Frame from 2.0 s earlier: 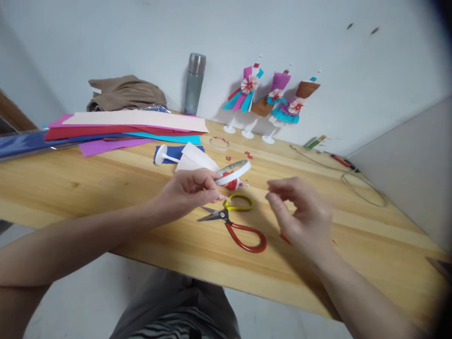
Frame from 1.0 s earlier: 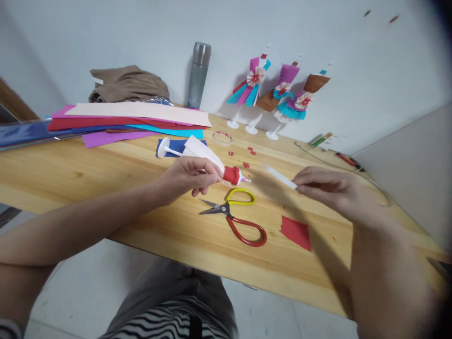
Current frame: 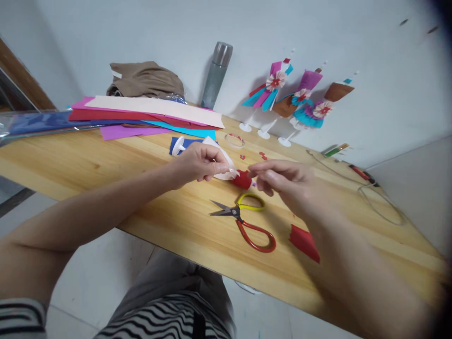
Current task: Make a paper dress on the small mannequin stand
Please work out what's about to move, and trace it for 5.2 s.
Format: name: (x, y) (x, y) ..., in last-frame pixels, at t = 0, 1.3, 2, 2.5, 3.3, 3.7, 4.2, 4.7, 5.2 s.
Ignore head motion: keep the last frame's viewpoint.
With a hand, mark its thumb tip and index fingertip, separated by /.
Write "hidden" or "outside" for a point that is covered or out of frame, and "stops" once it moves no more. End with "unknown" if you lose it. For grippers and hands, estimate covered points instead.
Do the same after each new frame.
short strip of white tape: (234, 172) (231, 171) (229, 167) (229, 169) (203, 138) (198, 150) (199, 153) (204, 149) (204, 149)
left hand: (228, 170)/(225, 173) (220, 168)/(221, 151) (215, 166)/(217, 167) (213, 168)/(218, 172) (194, 140)/(190, 144) (189, 151)/(187, 153) (195, 158)/(191, 158) (200, 152)/(199, 153) (201, 151)/(197, 155)
right hand: (261, 172)/(253, 172) (233, 171)/(243, 180) (236, 173)/(241, 179) (232, 173)/(240, 181) (240, 161)/(236, 159) (215, 137)/(199, 142) (214, 140)/(209, 143) (215, 140)/(217, 139) (216, 144)/(211, 143)

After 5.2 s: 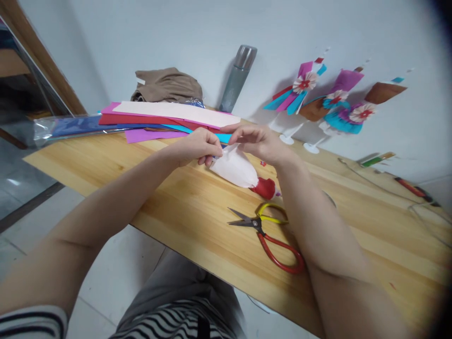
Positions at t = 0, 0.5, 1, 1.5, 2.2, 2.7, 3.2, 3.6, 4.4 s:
right hand: (238, 149)/(233, 148) (234, 151)/(225, 152) (231, 145)/(238, 151) (233, 143)/(243, 150) (232, 146)/(244, 151) (235, 149)/(243, 151) (234, 150)/(243, 152) (235, 149)/(244, 151) (240, 150)/(247, 151)

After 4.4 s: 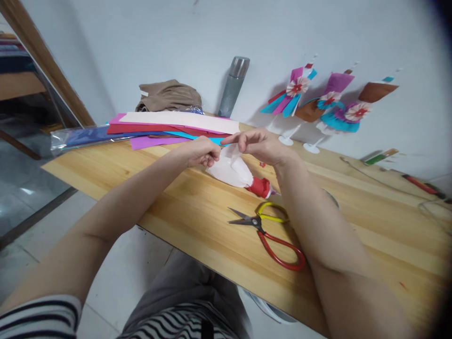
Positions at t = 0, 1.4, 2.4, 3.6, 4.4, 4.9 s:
small mannequin with red and pale pink paper dress: (235, 170) (231, 170) (229, 170) (229, 171) (227, 169) (226, 167)
left hand: (218, 158)/(216, 157) (213, 156)/(209, 154) (215, 158)/(210, 159) (216, 155)/(211, 157) (214, 155)/(207, 158) (213, 153)/(205, 155)
right hand: (236, 152)/(243, 153) (234, 151)/(242, 151) (222, 151)/(227, 152) (218, 159)/(210, 146) (221, 153)/(216, 141) unknown

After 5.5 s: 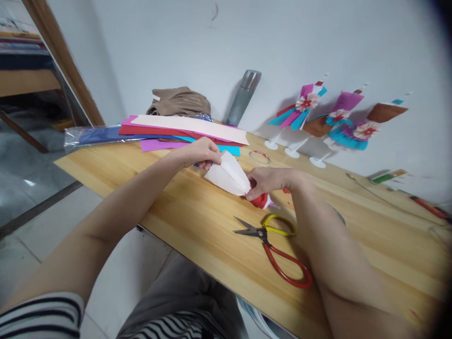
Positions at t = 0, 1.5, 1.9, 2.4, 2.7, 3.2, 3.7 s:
left hand: (220, 163)/(215, 165) (216, 160)/(217, 163) (213, 164)/(217, 165) (215, 166)/(217, 167) (214, 164)/(216, 165) (211, 158)/(215, 160) (221, 174)/(218, 172)

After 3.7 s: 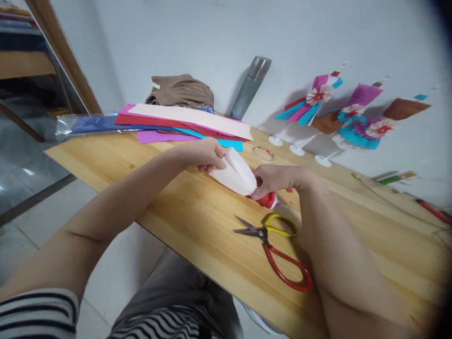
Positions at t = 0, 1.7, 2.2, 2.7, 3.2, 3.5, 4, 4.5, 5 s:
small mannequin with red and pale pink paper dress: (237, 175) (240, 175) (240, 177) (240, 175) (239, 175) (238, 175) (240, 171) (250, 168) (254, 160)
left hand: (221, 170)/(219, 167) (234, 163)/(224, 160) (250, 155)/(226, 166) (232, 164)/(226, 164) (242, 165)/(229, 169) (237, 167)/(231, 166) (225, 132)/(214, 143) (221, 174)/(211, 174) (235, 175)/(223, 179)
right hand: (253, 200)/(254, 192) (253, 199)/(254, 193) (253, 198)/(253, 193) (253, 199)/(254, 194) (254, 199)/(254, 193) (254, 199)/(252, 192) (260, 192)/(258, 188) (277, 173)/(281, 170) (278, 144)/(265, 129)

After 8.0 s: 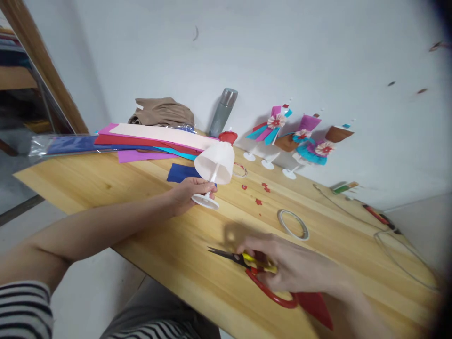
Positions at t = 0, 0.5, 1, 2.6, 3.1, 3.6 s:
small mannequin with red and pale pink paper dress: (217, 163) (220, 167) (220, 166) (225, 156) (228, 160) (232, 168)
scissors with red and yellow handles: (251, 266) (280, 217) (258, 193) hidden (249, 219) (247, 219)
left hand: (219, 184)/(215, 193) (225, 190)/(219, 199) (227, 193)/(220, 201) (223, 193)/(219, 202) (225, 196)/(223, 206) (227, 203)/(224, 212)
right hand: (264, 273)/(239, 262) (257, 228)/(266, 201) (252, 196)/(253, 176) unknown

